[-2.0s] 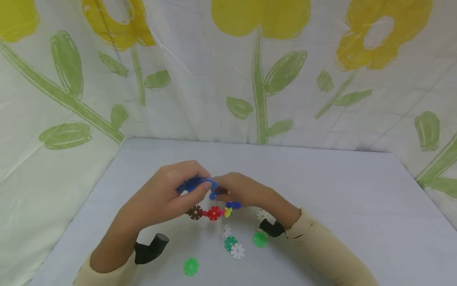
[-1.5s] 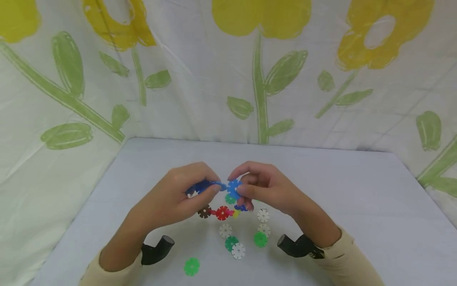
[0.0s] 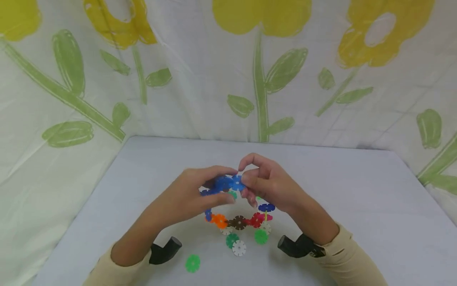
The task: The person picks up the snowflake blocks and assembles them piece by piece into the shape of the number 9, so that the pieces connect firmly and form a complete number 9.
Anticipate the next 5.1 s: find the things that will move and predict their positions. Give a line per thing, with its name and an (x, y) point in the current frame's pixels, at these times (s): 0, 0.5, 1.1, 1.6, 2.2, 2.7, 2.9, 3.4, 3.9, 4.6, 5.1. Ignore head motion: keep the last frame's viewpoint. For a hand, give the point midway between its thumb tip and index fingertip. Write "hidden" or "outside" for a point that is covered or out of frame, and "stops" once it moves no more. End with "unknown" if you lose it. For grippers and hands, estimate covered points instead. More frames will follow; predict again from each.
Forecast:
multicolored snowflake block chain: (232, 207) (223, 200) (219, 203) (217, 200) (219, 202) (220, 204) (222, 206) (226, 206) (224, 191) (221, 188) (220, 190)
blue snowflake block: (236, 183) (223, 182) (218, 183) (216, 181) (222, 183) (223, 188) (225, 189) (227, 188) (217, 167) (212, 168) (209, 168)
dark green snowflake block: (233, 195) (233, 195) (237, 202) (242, 193) (239, 183) (238, 185) (237, 186) (238, 184) (230, 165) (227, 165) (223, 165)
light green snowflake block: (259, 197) (259, 197) (259, 197) (259, 197) (259, 197) (259, 197) (259, 197) (259, 197) (259, 197) (259, 195) (256, 182)
left hand: (232, 187) (226, 188) (219, 188) (218, 187) (225, 188) (226, 193) (227, 194) (231, 192) (220, 171) stops
right hand: (239, 178) (241, 177) (235, 205) (240, 198) (238, 190) (236, 193) (236, 194) (236, 191) (243, 175) (255, 187) (255, 184)

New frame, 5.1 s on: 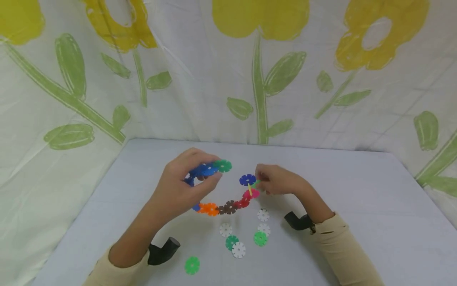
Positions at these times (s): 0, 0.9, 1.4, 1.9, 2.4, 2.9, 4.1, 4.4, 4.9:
multicolored snowflake block chain: (219, 191) (231, 201) (237, 202) (226, 187) (228, 185) (228, 184) (231, 187) (235, 188) (235, 198)
blue snowflake block: (208, 169) (221, 176) (226, 181) (208, 167) (209, 167) (207, 166) (208, 166) (211, 166) hidden
dark green snowflake block: (223, 166) (231, 172) (236, 177) (219, 161) (220, 161) (217, 159) (219, 159) (222, 158) (218, 181)
light green snowflake block: (256, 184) (245, 183) (246, 187) (233, 165) (233, 165) (232, 163) (231, 163) (234, 161) (230, 181)
left hand: (217, 171) (228, 177) (234, 178) (216, 166) (218, 167) (217, 166) (217, 163) (220, 165) (235, 184)
right hand: (255, 185) (244, 180) (245, 181) (244, 173) (245, 178) (245, 178) (241, 177) (244, 173) (241, 184)

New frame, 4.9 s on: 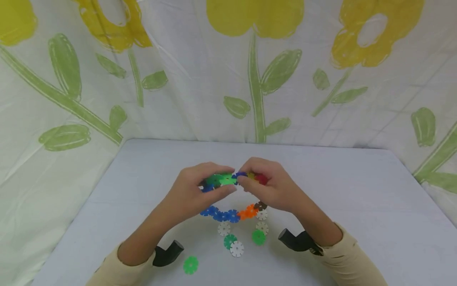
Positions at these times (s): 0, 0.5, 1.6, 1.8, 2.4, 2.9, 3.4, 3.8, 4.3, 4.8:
multicolored snowflake block chain: (231, 197) (229, 196) (218, 184) (217, 180) (217, 173) (208, 171) (199, 163) (204, 167) (203, 166) (207, 176)
dark green snowflake block: (214, 180) (207, 175) (193, 160) (190, 158) (190, 159) (176, 163) (173, 157) (177, 167) (175, 168) (177, 172)
light green snowflake block: (226, 180) (221, 174) (205, 156) (201, 152) (197, 152) hidden hidden hidden hidden hidden
dark green snowflake block: (230, 241) (230, 241) (230, 241) (230, 241) (230, 241) (230, 241) (230, 241) (229, 242) (232, 232) (242, 182)
left hand: (231, 183) (223, 175) (208, 157) (202, 150) (229, 176) (224, 168) (207, 150) (214, 156) (220, 161) (225, 170)
right hand: (237, 183) (245, 175) (236, 176) (238, 174) (239, 169) (236, 168) (226, 245) (228, 241) (230, 233) (243, 180)

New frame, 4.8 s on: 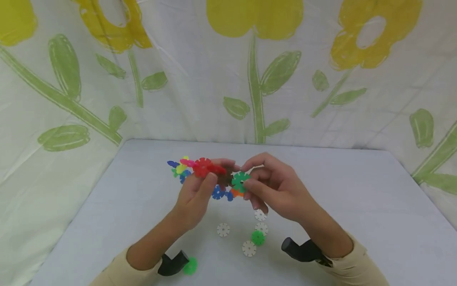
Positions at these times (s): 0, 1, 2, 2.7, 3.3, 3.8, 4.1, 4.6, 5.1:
multicolored snowflake block chain: (206, 176) (198, 202) (172, 175) (180, 180) (182, 180) (186, 176) (192, 180) (194, 184) (199, 189)
dark green snowflake block: (176, 172) (169, 204) (133, 177) (142, 183) (143, 183) (148, 173) (155, 179) (157, 187) (159, 200)
dark green snowflake block: (241, 182) (234, 200) (205, 171) (218, 174) (219, 174) (220, 179) (227, 182) (231, 184) (232, 183)
light green snowflake block: (190, 266) (190, 266) (190, 263) (190, 275) (213, 284) (223, 235) (243, 188) (246, 184) (245, 181)
left hand: (224, 170) (228, 177) (198, 152) (219, 172) (220, 171) (221, 174) (228, 181) (233, 185) (238, 185)
right hand: (242, 180) (234, 197) (189, 282) outside outside (223, 240) (239, 198) (241, 195) (239, 192)

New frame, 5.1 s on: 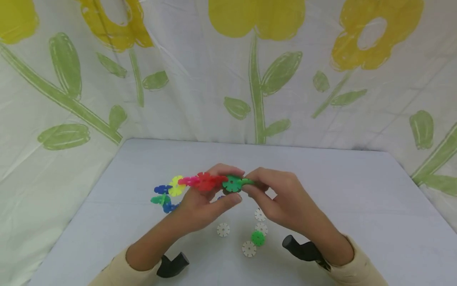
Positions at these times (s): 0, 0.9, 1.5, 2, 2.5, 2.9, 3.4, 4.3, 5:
multicolored snowflake block chain: (199, 189) (185, 191) (184, 193) (187, 192) (190, 194) (190, 195) (189, 194) (183, 193) (180, 193)
dark green snowflake block: (160, 200) (152, 209) (152, 208) (155, 208) (151, 210) (148, 211) (147, 212) (148, 211) (144, 211)
dark green snowflake block: (233, 184) (212, 178) (210, 180) (212, 181) (218, 184) (216, 184) (215, 183) (209, 181) (205, 180)
light green snowflake block: (246, 182) (227, 176) (226, 177) (227, 178) (231, 181) (230, 182) (229, 180) (223, 180) (220, 179)
light green snowflake block: (258, 238) (255, 239) (242, 189) (242, 181) (245, 180) (243, 180) (241, 180) (236, 182) (234, 179)
white snowflake block: (224, 230) (224, 230) (224, 230) (224, 230) (224, 230) (224, 230) (224, 230) (221, 230) (231, 215)
left hand: (239, 186) (225, 177) (223, 177) (226, 178) (229, 183) (229, 185) (228, 183) (225, 178) (222, 176)
right hand: (240, 193) (254, 236) (237, 193) (239, 181) (244, 177) (241, 179) (238, 178) (218, 233) (221, 220)

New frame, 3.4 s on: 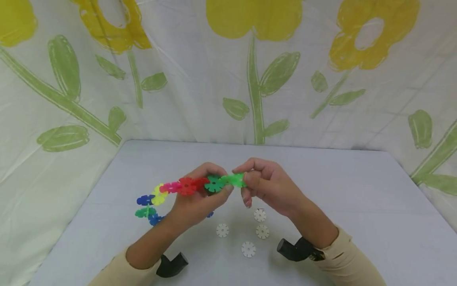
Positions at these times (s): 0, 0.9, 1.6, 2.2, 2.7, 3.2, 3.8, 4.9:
multicolored snowflake block chain: (187, 195) (181, 194) (178, 193) (176, 192) (178, 193) (176, 191) (172, 190) (178, 194)
dark green snowflake block: (145, 213) (146, 212) (142, 212) (142, 211) (144, 210) (141, 208) (137, 207) (144, 203)
dark green snowflake block: (214, 184) (207, 182) (204, 181) (201, 179) (203, 181) (197, 175) (190, 168) (192, 172)
light green snowflake block: (227, 180) (221, 181) (218, 179) (215, 176) (218, 179) (212, 173) (204, 165) (206, 169)
light green snowflake block: (239, 180) (234, 182) (232, 180) (229, 177) (232, 181) (226, 175) (218, 167) (220, 173)
white snowflake block: (222, 230) (220, 230) (230, 216) (245, 175) (244, 176) (240, 174) (232, 165) (235, 173)
white snowflake block: (248, 249) (248, 249) (248, 249) (248, 249) (248, 249) (248, 249) (245, 250) (246, 190)
left hand: (226, 183) (223, 178) (220, 177) (217, 175) (220, 178) (215, 173) (206, 165) (210, 170)
right hand: (236, 179) (217, 233) (220, 221) (240, 182) (240, 180) (230, 201) (244, 248) (240, 178)

